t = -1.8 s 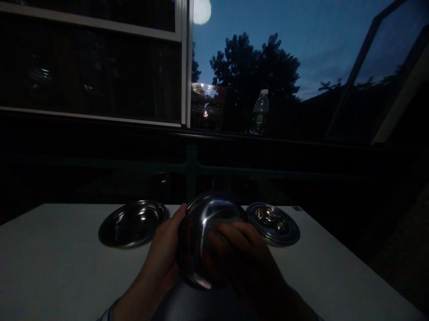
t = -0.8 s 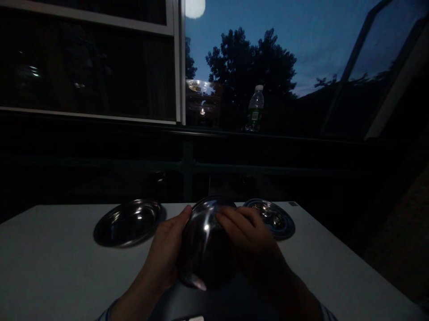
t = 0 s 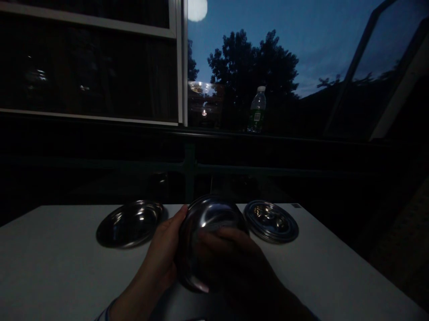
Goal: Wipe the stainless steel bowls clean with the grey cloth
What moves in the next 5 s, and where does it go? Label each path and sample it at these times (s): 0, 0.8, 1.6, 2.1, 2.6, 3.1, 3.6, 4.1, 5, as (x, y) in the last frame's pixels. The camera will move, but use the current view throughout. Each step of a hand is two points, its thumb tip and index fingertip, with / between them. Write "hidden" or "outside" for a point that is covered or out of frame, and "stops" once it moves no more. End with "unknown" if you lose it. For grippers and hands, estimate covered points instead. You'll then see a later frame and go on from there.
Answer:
stainless steel bowl: (212, 243) (210, 238) (214, 241) (213, 240) (205, 221) (197, 212) (201, 214) (216, 234) (207, 235)
grey cloth: (209, 232) (227, 218) (212, 230) (209, 229) (205, 235) (211, 233) (212, 232) (212, 231) (232, 206)
left hand: (193, 208)/(198, 218) (192, 207)/(195, 222) (186, 209)/(193, 214) (184, 210)/(190, 212) (173, 203)/(183, 202) (164, 200)/(175, 196) (167, 198)/(176, 194) (187, 204)/(195, 211) (185, 202)/(192, 211)
right hand: (216, 253)/(204, 238) (227, 236)/(214, 221) (204, 268)/(191, 253) (201, 269)/(188, 255) (199, 278)/(182, 260) (204, 277)/(186, 261) (206, 271)/(188, 260) (212, 265)/(195, 248) (235, 230)/(220, 217)

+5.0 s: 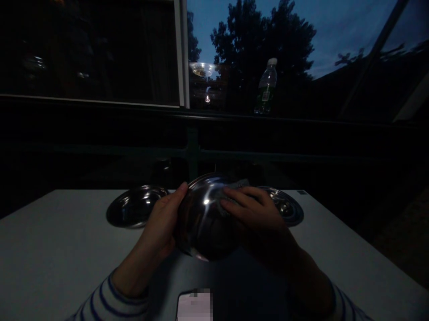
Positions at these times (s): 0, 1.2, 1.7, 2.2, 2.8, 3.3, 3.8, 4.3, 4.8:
stainless steel bowl: (210, 217) (201, 199) (198, 196) (198, 195) (201, 198) (204, 203) (212, 211) (208, 211) (213, 214)
grey cloth: (235, 189) (235, 194) (229, 198) (214, 214) (236, 192) (218, 210) (225, 203) (217, 210) (234, 203)
left hand: (187, 186)/(194, 195) (166, 183)/(178, 177) (165, 181)/(171, 176) (166, 180)/(175, 175) (169, 183)/(177, 180) (172, 185)/(182, 184) (181, 188)/(191, 189) stops
right hand: (238, 213)/(223, 200) (246, 206)/(232, 198) (239, 216)/(224, 207) (216, 236)/(203, 229) (230, 222)/(217, 211) (218, 239)/(202, 227) (219, 232)/(206, 221) (220, 230)/(205, 221) (233, 223)/(222, 210)

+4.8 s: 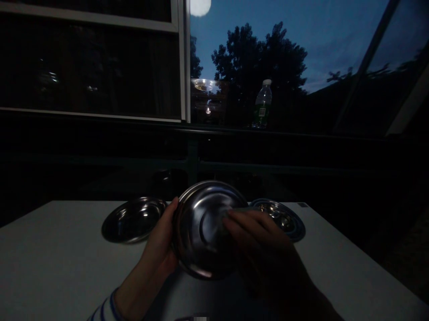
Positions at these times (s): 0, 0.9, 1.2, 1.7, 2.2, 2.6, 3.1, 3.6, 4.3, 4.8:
stainless steel bowl: (211, 229) (217, 236) (216, 234) (215, 236) (216, 232) (213, 231) (209, 226) (209, 224) (206, 221) (207, 219)
grey cloth: (233, 218) (223, 227) (224, 219) (222, 224) (242, 213) (230, 221) (229, 221) (233, 220) (227, 221) (238, 218)
left hand: (182, 202)/(190, 206) (188, 205)/(199, 209) (189, 206)/(197, 210) (189, 206)/(199, 210) (185, 204)/(193, 207) (184, 205)/(193, 207) (180, 204)/(189, 205) (179, 203)/(189, 204) (174, 201)/(185, 200) (174, 200)/(185, 199)
right hand: (232, 241)/(221, 226) (228, 243)/(214, 228) (223, 240)/(213, 225) (219, 244)/(209, 233) (246, 230)/(233, 215) (224, 245)/(211, 239) (220, 249)/(210, 246) (224, 249)/(210, 246) (226, 250)/(213, 251) (242, 246)/(224, 239)

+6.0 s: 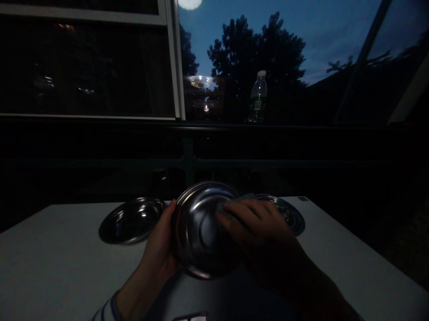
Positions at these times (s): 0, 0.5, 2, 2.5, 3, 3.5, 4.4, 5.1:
stainless steel bowl: (209, 229) (211, 232) (216, 247) (216, 236) (215, 237) (204, 223) (208, 220) (195, 212)
grey cloth: (234, 204) (234, 207) (231, 205) (207, 223) (213, 222) (209, 234) (215, 220) (216, 220)
left hand: (182, 206)/(192, 208) (182, 206)/(192, 209) (198, 211)/(205, 220) (188, 207)/(197, 211) (187, 210)/(197, 214) (175, 203)/(185, 203) (171, 201)/(180, 200) (161, 200)/(172, 198)
right hand: (226, 232)/(216, 218) (232, 228)/(221, 214) (215, 238)/(207, 222) (201, 255)/(190, 241) (202, 244)/(193, 226) (186, 272)/(174, 264) (206, 262)/(190, 248) (208, 263)/(192, 252)

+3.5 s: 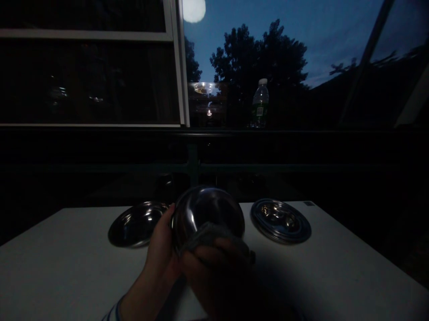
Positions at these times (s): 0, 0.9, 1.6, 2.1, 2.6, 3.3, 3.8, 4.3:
stainless steel bowl: (208, 226) (212, 224) (199, 216) (198, 215) (200, 214) (200, 216) (201, 216) (203, 219)
grey cloth: (213, 237) (219, 224) (220, 223) (225, 220) (225, 221) (232, 217) (234, 208) (238, 207)
left hand: (180, 207)/(189, 207) (176, 205)/(185, 204) (167, 204)/(177, 201) (166, 202)/(174, 201) (162, 200)/(172, 196) (163, 201)/(172, 196) (166, 201)/(173, 196) (167, 202)/(175, 197)
right hand: (191, 274)/(179, 267) (211, 264)/(195, 251) (213, 265)/(197, 255) (221, 259)/(204, 249) (220, 259)/(204, 250) (231, 247)/(214, 237) (231, 242)/(216, 229) (233, 239)/(219, 227)

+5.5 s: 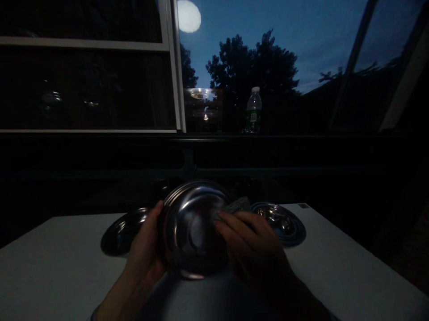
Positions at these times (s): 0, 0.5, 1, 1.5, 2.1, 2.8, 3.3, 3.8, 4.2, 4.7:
stainless steel bowl: (199, 229) (210, 243) (202, 233) (203, 233) (204, 231) (206, 239) (210, 244) (211, 244) (211, 247) (205, 247)
grey cloth: (231, 210) (216, 220) (218, 206) (210, 221) (192, 230) (217, 209) (213, 214) (212, 219) (224, 206) (202, 235)
left hand: (164, 207)/(171, 203) (182, 213)/(189, 217) (172, 209)/(182, 208) (173, 210)/(181, 210) (178, 214)/(185, 215) (181, 214)/(188, 216) (186, 219)/(194, 222) (181, 222)/(194, 235) (180, 225)/(201, 239) (179, 217)/(182, 222)
right hand: (227, 238)/(214, 228) (211, 257)/(199, 242) (211, 247)/(197, 226) (199, 263)/(187, 238) (190, 271)/(180, 238) (209, 243)/(203, 216) (212, 247)/(200, 223) (203, 260)/(189, 237) (230, 221)/(218, 205) (185, 283)/(173, 264)

